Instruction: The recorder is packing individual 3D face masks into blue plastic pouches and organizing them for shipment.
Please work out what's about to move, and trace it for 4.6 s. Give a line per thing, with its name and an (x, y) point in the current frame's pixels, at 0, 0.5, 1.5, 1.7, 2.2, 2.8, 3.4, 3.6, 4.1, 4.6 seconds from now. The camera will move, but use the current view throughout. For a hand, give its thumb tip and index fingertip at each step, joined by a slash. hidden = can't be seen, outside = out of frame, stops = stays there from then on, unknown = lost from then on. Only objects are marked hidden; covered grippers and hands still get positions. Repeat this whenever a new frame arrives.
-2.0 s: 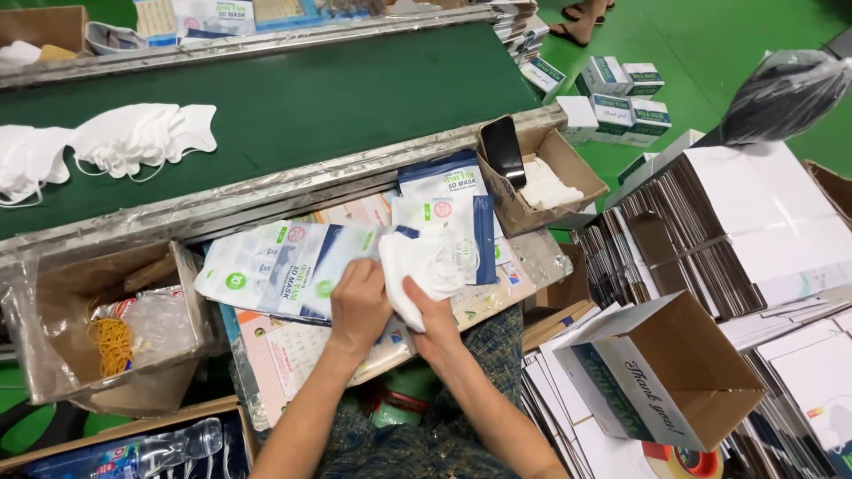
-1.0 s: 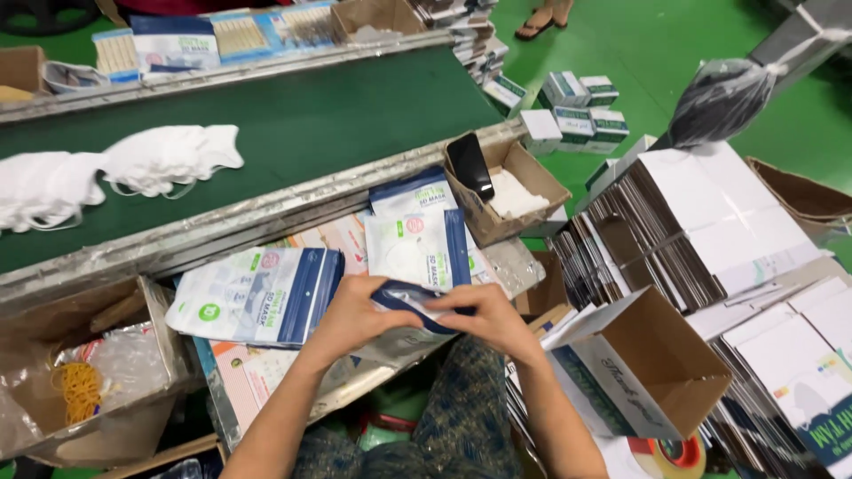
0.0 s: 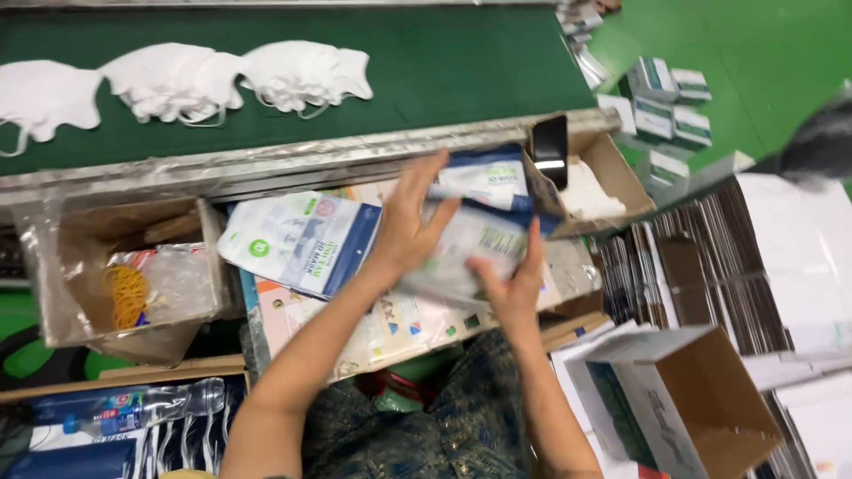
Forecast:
stack of white masks: (304, 76) (312, 66) (536, 271) (496, 289) (436, 329) (438, 344) (443, 280) (465, 279) hidden hidden
blue and white mask pouch: (469, 246) (472, 196) (477, 226) stops
blue and white mask pouch: (300, 242) (300, 242) (300, 242) (300, 242) (300, 242) (300, 242) (356, 253) (389, 254) (475, 313) (464, 338)
left hand: (451, 196)/(437, 161) (359, 91)/(320, 47) (425, 300)/(426, 264) (459, 354)/(449, 281) (427, 342)/(410, 293) (422, 333)/(429, 306) (384, 267)/(383, 264) (410, 273)/(408, 253) (484, 345)/(484, 282) (469, 351)/(472, 323)
right hand: (469, 265)/(532, 219) (477, 210)/(474, 204) (546, 275)/(559, 253) (502, 287)/(522, 264) (435, 340)/(440, 296) (422, 341)/(422, 301) (433, 303)/(443, 272) (440, 290)/(450, 271) (483, 332)/(488, 319) (483, 356)/(475, 341)

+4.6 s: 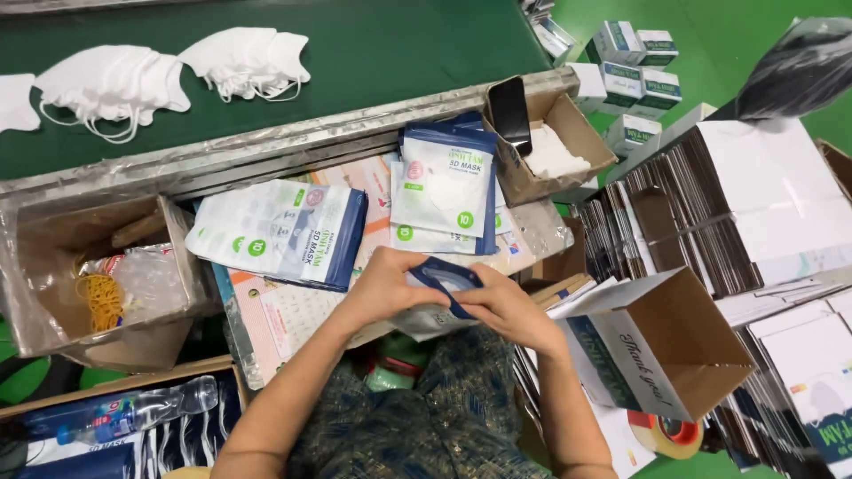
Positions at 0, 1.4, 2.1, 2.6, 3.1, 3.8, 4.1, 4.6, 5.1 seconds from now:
stack of white masks: (246, 61) (246, 61) (283, 34) (458, 266) (452, 218) (414, 286) (437, 266) (436, 296) (461, 251)
blue and white mask pouch: (439, 295) (451, 142) stops
blue and white mask pouch: (280, 234) (280, 234) (280, 234) (280, 234) (280, 234) (280, 234) (280, 234) (280, 234) (270, 216)
left hand: (446, 308)/(447, 282) (406, 68)/(356, 1) (295, 69)/(289, 43) (374, 234)/(376, 190) (437, 289)/(417, 235) (413, 305)/(380, 237) (432, 291)/(418, 229) (427, 300)/(445, 254) (349, 218)/(339, 212)
right hand: (462, 314)/(453, 300) (449, 164)/(467, 116) (473, 163)/(479, 139) (466, 231)/(466, 198) (462, 235)/(480, 215) (423, 289)/(426, 255) (429, 277)/(437, 250) (421, 301)/(422, 256) (442, 270)/(451, 254)

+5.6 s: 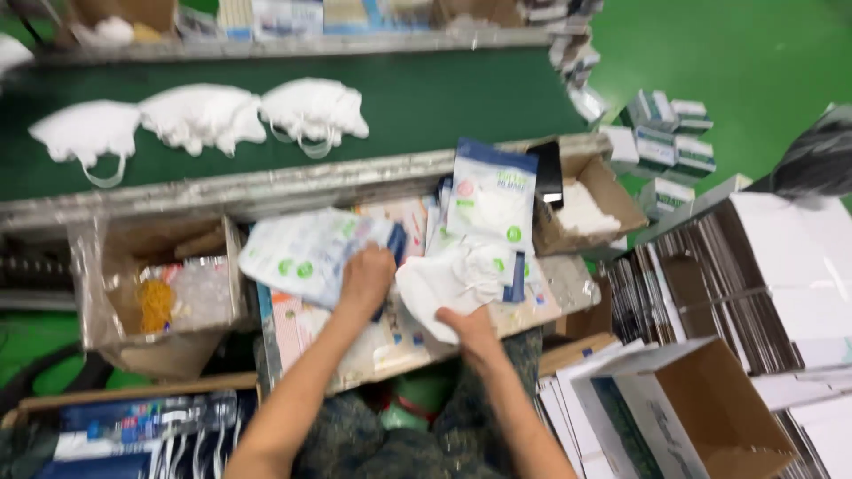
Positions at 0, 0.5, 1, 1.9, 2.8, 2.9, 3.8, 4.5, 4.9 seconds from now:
stack of white masks: (453, 286) (481, 261) (482, 276) hidden hidden hidden hidden hidden hidden
stack of white masks: (314, 112) (314, 112) (314, 112) (314, 112) (314, 112) (314, 112) (315, 118) (552, 275) (411, 307)
blue and white mask pouch: (319, 255) (375, 250) (417, 262) (448, 310) (449, 277) (454, 240) (470, 185) (483, 209) (483, 209)
left hand: (386, 258)/(384, 263) (408, 250)/(405, 239) (452, 268)/(437, 221) (465, 320)/(465, 289) (446, 246)/(451, 242) (429, 208)/(438, 204) (292, 128)/(292, 117) (458, 359)/(451, 309) (400, 333)/(398, 312)
right hand: (438, 309)/(447, 281) (455, 284)/(468, 261) (459, 288)/(480, 265) (476, 327)/(470, 318) (484, 281)/(520, 237) (471, 272)/(540, 217) (488, 196)/(499, 168) (555, 292)/(565, 275) (439, 323)/(482, 266)

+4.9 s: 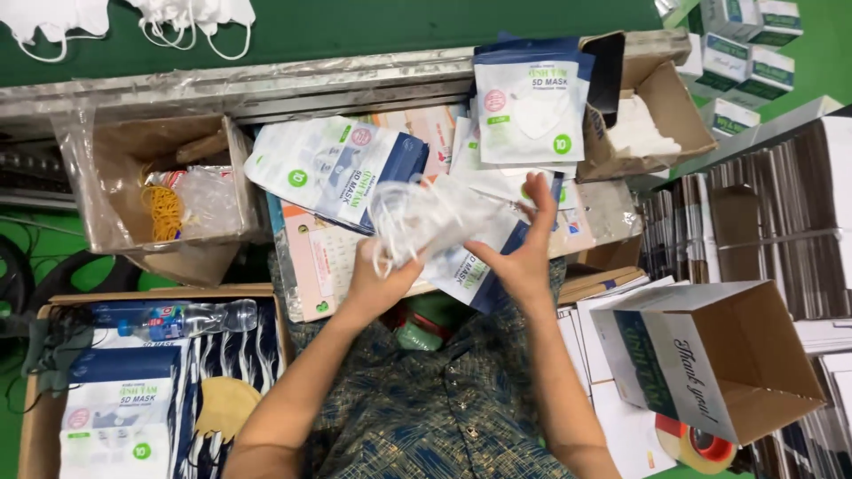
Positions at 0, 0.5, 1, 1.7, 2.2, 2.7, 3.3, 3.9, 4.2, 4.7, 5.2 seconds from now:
stack of white masks: (437, 222) (445, 269) (608, 206) (557, 245) (572, 267) hidden hidden hidden hidden hidden hidden
blue and white mask pouch: (469, 270) (469, 270) (446, 239) (472, 227) (524, 238) (521, 260) (520, 255) (525, 253) (523, 144) (519, 116) (430, 114)
left hand: (424, 249)/(423, 227) (440, 278)/(449, 255) (499, 266)/(488, 251) (501, 233)/(500, 201) (534, 257)/(520, 210) (528, 291)/(542, 222) (532, 259)/(536, 230) (536, 239)/(541, 229) (504, 79)/(500, 86) (514, 116)/(448, 49) (418, 160)/(401, 127)
right hand: (467, 241)/(520, 181) (434, 258)/(443, 198) (569, 238)/(593, 217) (520, 261)/(536, 244) (548, 265)/(542, 242) (530, 277)/(532, 264) (544, 259)/(548, 244) (560, 243)/(570, 242) (595, 142)/(623, 109) (527, 143)/(563, 106) (523, 170)/(577, 84)

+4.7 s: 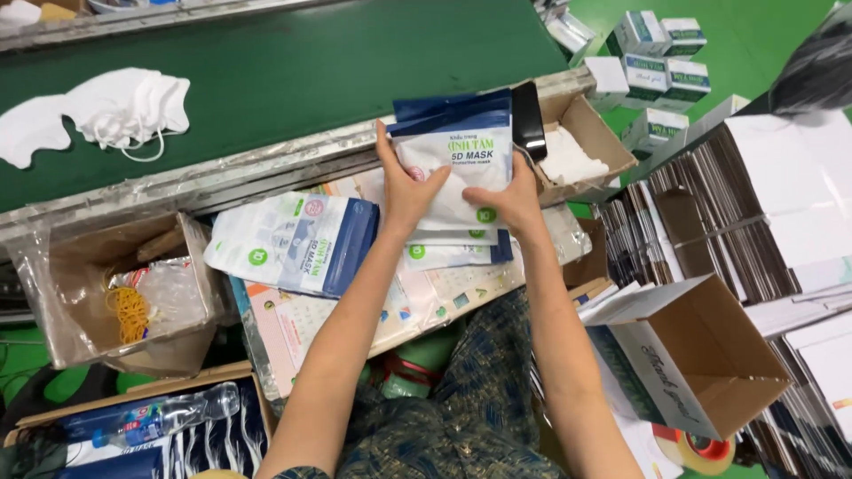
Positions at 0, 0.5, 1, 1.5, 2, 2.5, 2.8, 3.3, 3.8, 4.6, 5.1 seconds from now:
stack of white masks: (126, 106) (126, 106) (126, 106) (126, 106) (126, 106) (126, 106) (126, 106) (126, 106) (126, 106) (339, 148) (594, 291)
blue and white mask pouch: (453, 170) (367, 187) (308, 245) (338, 265) (390, 307) (443, 302) (464, 289) (746, 377) hidden hidden hidden
blue and white mask pouch: (457, 250) (457, 250) (457, 250) (454, 228) (455, 240) (444, 254) (466, 247) hidden hidden hidden hidden
left hand: (448, 171)/(375, 123) (362, 229)/(342, 200) (318, 281)/(313, 245) (339, 302)/(333, 262) (380, 326)/(380, 256) (426, 315)/(413, 272) (459, 307)/(451, 269) (629, 381)/(684, 366) (557, 300)/(572, 270) (328, 165)/(318, 148) (372, 267)/(387, 256)
right hand: (465, 194)/(491, 154) (453, 229)/(486, 145) (449, 235)/(481, 214) (468, 254)/(460, 244) (504, 249)/(516, 244) (491, 341)/(492, 244) (483, 309)/(506, 267) (740, 407)/(816, 403) (655, 375)/(644, 355) (497, 253)/(520, 195) (529, 247)/(526, 222)

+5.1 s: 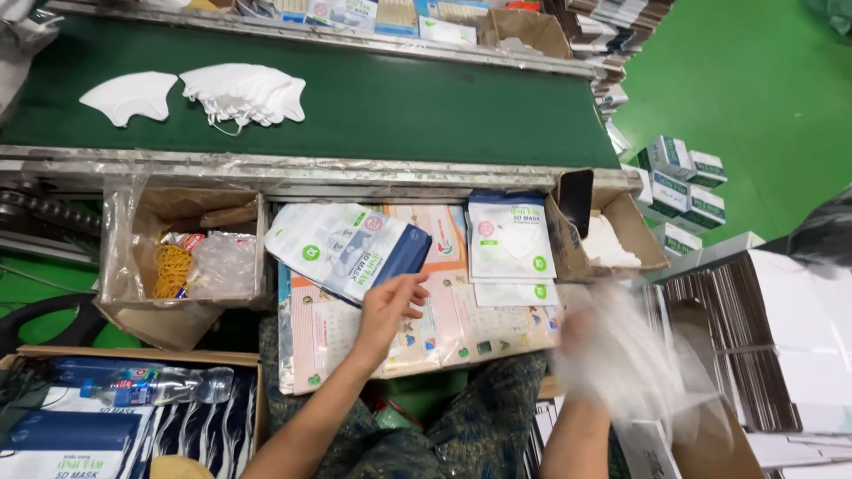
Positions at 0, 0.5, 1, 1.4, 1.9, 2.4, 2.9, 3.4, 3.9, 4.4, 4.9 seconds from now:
stack of white masks: (626, 357) (472, 284) (464, 329) (474, 346) (502, 308) (470, 310) (480, 299) hidden hidden hidden hidden
blue and white mask pouch: (349, 250) (349, 250) (349, 250) (349, 250) (338, 255) (341, 253) (435, 286) (479, 336) (490, 345) (504, 279) (489, 240)
left hand: (411, 284)/(425, 279) (455, 309)/(448, 275) (452, 351)/(445, 306) (441, 353)/(455, 343) (398, 265)/(391, 255) (394, 255)/(392, 251) (459, 291)/(452, 246) (498, 361)/(508, 289) (487, 339)/(487, 326) (485, 227)/(481, 232) (371, 122)/(339, 61)
right hand: (566, 303)/(566, 281) (495, 310)/(520, 284) (461, 339)/(469, 306) (452, 344)/(472, 284) (481, 326)/(491, 308) (458, 336)/(465, 310) (469, 306)/(482, 286) (497, 356)/(501, 347) (501, 351)/(501, 329) (527, 274)/(580, 235) (488, 251)/(511, 221)

